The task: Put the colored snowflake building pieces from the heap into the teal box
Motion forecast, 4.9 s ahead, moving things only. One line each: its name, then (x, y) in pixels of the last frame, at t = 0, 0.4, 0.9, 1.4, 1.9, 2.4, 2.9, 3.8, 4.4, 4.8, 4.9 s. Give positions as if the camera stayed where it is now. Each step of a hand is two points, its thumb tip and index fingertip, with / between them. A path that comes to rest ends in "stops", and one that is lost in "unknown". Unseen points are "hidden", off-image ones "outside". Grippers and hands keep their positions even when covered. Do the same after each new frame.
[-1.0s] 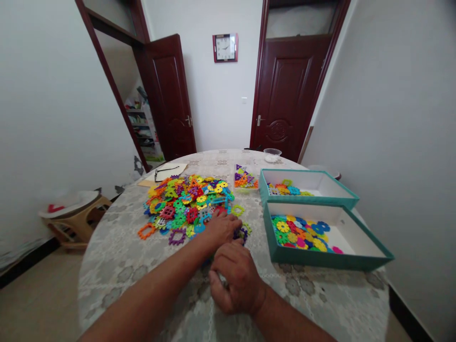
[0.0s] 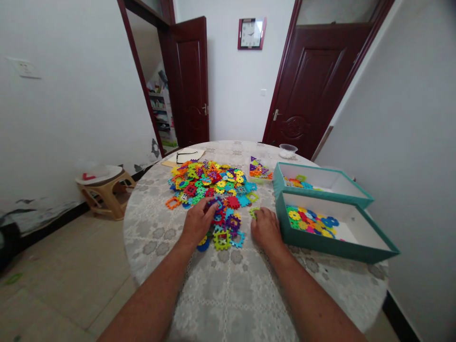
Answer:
lime green square frame piece: (254, 212) (250, 217) (251, 218) (238, 220) (236, 223) (240, 222) (242, 215) (247, 214) (235, 219) (238, 222) (241, 221)
purple building piece: (212, 204) (210, 207) (210, 206) (209, 207) (215, 215) (216, 218) (220, 221) (218, 217) (225, 222) (229, 222) (232, 221)
left hand: (215, 204)/(215, 200) (213, 206)/(214, 203) (213, 207)/(214, 201) (211, 206)/(214, 203) (215, 214)/(215, 211) (216, 216)/(216, 208) (226, 232)/(224, 211) (219, 225)/(224, 204) (227, 230)/(238, 207) (226, 229)/(238, 207) (227, 225)/(236, 205)
right hand: (256, 219)/(254, 214) (255, 219)/(253, 215) (253, 218)/(250, 208) (243, 218)/(238, 213) (238, 221)/(235, 216) (243, 219)/(238, 215) (247, 213)/(246, 214) (248, 213)/(246, 210) (235, 219)/(237, 217) (235, 222)/(235, 221) (237, 220)/(237, 221)

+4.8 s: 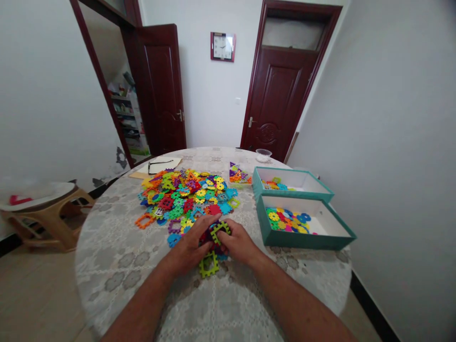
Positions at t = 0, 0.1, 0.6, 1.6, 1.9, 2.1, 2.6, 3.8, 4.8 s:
lime green square frame piece: (220, 233) (223, 231) (276, 176) hidden hidden hidden hidden hidden hidden
purple building piece: (211, 235) (214, 233) (271, 177) hidden hidden hidden hidden hidden hidden
lime green square frame piece: (209, 265) (209, 265) (209, 265) (222, 242) (231, 235) (237, 227) (228, 233) (194, 220) (204, 235)
light blue square grid piece: hidden hidden (195, 246) (196, 246) (195, 235) (194, 228) (208, 241) hidden hidden
left hand: (208, 243)/(220, 217) (209, 239)/(217, 215) (182, 216)/(187, 213) (201, 256)/(206, 232) (199, 242)/(204, 222) (196, 235)/(205, 216) (215, 247)/(222, 235) (196, 224)/(196, 211) (213, 234)/(211, 230)
right hand: (218, 233)/(217, 232) (219, 231)/(219, 233) (275, 178)/(277, 176) (225, 242)/(223, 234) (233, 230)/(234, 227) (237, 222)/(238, 229) (228, 226)/(227, 235) (229, 234)/(226, 227) (216, 247)/(212, 233)

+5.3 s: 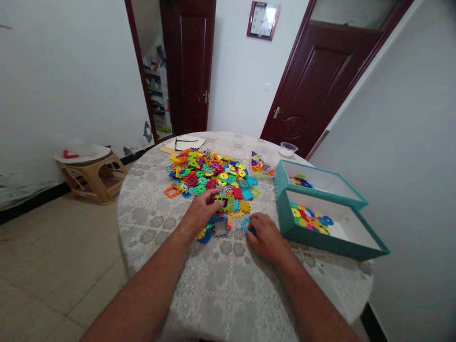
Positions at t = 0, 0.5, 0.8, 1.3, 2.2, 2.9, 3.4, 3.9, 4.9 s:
lime green square frame piece: (222, 200) (238, 220) (244, 221) (302, 174) hidden hidden hidden hidden hidden
gray square piece: (221, 228) (221, 228) (221, 228) (221, 228) (238, 230) (250, 214) (249, 213) hidden hidden
red and blue building pieces: hidden hidden hidden hidden hidden hidden (223, 205) (232, 211) (212, 194)
left hand: (225, 202)/(223, 191) (234, 221)/(240, 206) (237, 222)/(246, 209) (208, 191)/(209, 190) (210, 199)/(215, 196) (221, 209)/(222, 199) (223, 206)/(222, 203) (231, 214)/(232, 204) (219, 195)/(213, 196)
right hand: (249, 232)/(249, 231) (248, 217)/(241, 214) (237, 229)/(236, 213) (298, 176)/(306, 164) (236, 236)/(230, 222) (248, 218)/(247, 203) (251, 222)/(243, 209) unknown

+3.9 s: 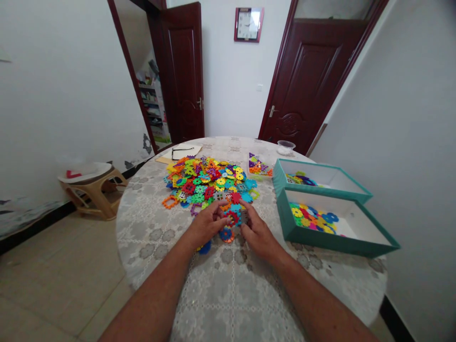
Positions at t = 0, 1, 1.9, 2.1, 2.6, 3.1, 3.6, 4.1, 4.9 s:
red and blue building pieces: (231, 218) (209, 201) (225, 215) (225, 214) (229, 223) (231, 223) (234, 230) (227, 218) (234, 218)
yellow square frame piece: hidden hidden (248, 207) (251, 206) (243, 213) (240, 216) (236, 241) (240, 224) (240, 233)
left hand: (230, 220)/(230, 210) (215, 202)/(211, 203) (227, 217)/(226, 215) (227, 217)/(227, 211) (231, 224)/(231, 220) (232, 225)/(230, 225) (234, 233)/(230, 233) (231, 221)/(227, 221) (234, 229)/(226, 228)

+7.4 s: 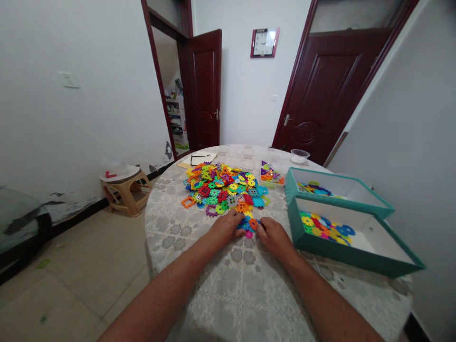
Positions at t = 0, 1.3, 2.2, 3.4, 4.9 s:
green round snowflake piece: hidden (236, 237) (237, 238) (261, 227) hidden
left hand: (244, 233)/(245, 222) (240, 220)/(241, 219) (228, 202)/(235, 209) (224, 244)/(234, 226) (229, 238)/(232, 230)
right hand: (259, 225)/(259, 232) (275, 213)/(271, 211) (236, 242)/(239, 220) (257, 227)/(258, 227) (287, 215)/(285, 210)

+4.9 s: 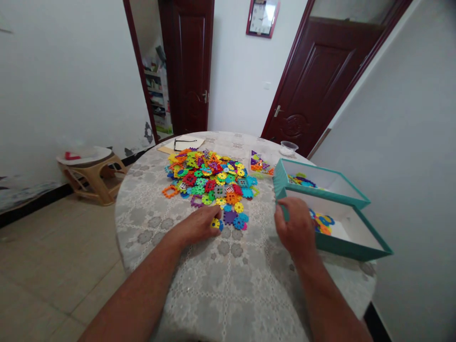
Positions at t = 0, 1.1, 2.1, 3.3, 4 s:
blue round snowflake piece: (239, 223) (249, 223) (256, 231) (243, 216) hidden
yellow round snowflake piece: (216, 222) (217, 211) (210, 209) (240, 220) hidden
left hand: (216, 231)/(219, 223) (220, 216)/(224, 214) (219, 213)/(217, 214) (230, 216)/(237, 206) (214, 227)/(216, 222)
right hand: (278, 208)/(277, 203) (250, 228)/(249, 227) (255, 236)/(256, 234) (242, 223)/(238, 212) (308, 204)/(307, 195)

